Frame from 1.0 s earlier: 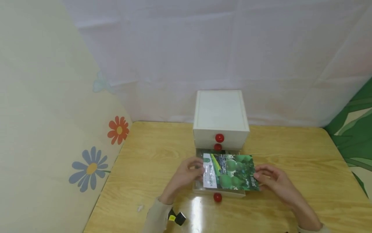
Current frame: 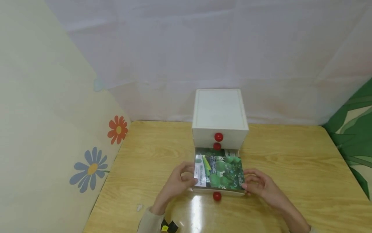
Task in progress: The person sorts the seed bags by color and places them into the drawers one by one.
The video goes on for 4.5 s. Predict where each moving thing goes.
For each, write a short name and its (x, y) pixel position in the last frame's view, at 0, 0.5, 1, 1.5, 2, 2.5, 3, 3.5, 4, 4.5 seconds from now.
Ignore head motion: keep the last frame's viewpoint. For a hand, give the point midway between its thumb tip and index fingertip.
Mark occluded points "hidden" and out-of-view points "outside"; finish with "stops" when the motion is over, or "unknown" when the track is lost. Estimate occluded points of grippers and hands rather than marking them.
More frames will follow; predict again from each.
left hand: (198, 175) (197, 177) (197, 177) (196, 176) (196, 177) (194, 170) (191, 153) (191, 129) (196, 124) (198, 125)
right hand: (245, 182) (244, 183) (243, 181) (243, 182) (243, 185) (242, 186) (228, 200) (217, 203) (217, 205) (212, 210)

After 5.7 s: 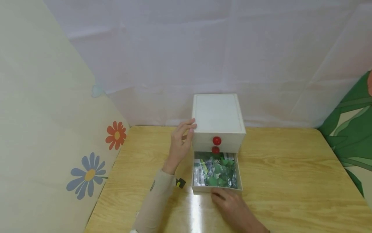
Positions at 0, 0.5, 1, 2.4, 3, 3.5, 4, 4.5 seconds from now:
green seed bag with melon picture: (215, 174) (216, 170) (216, 166) (216, 161) (216, 159) (216, 157) hidden hidden
white drawer with red knob: (216, 173) (217, 171) (217, 168) (217, 164) (217, 163) (216, 160) (216, 158) (216, 157)
right hand: (216, 201) (216, 194) (215, 190) (215, 181) (215, 176) (215, 172) (215, 168) (216, 165)

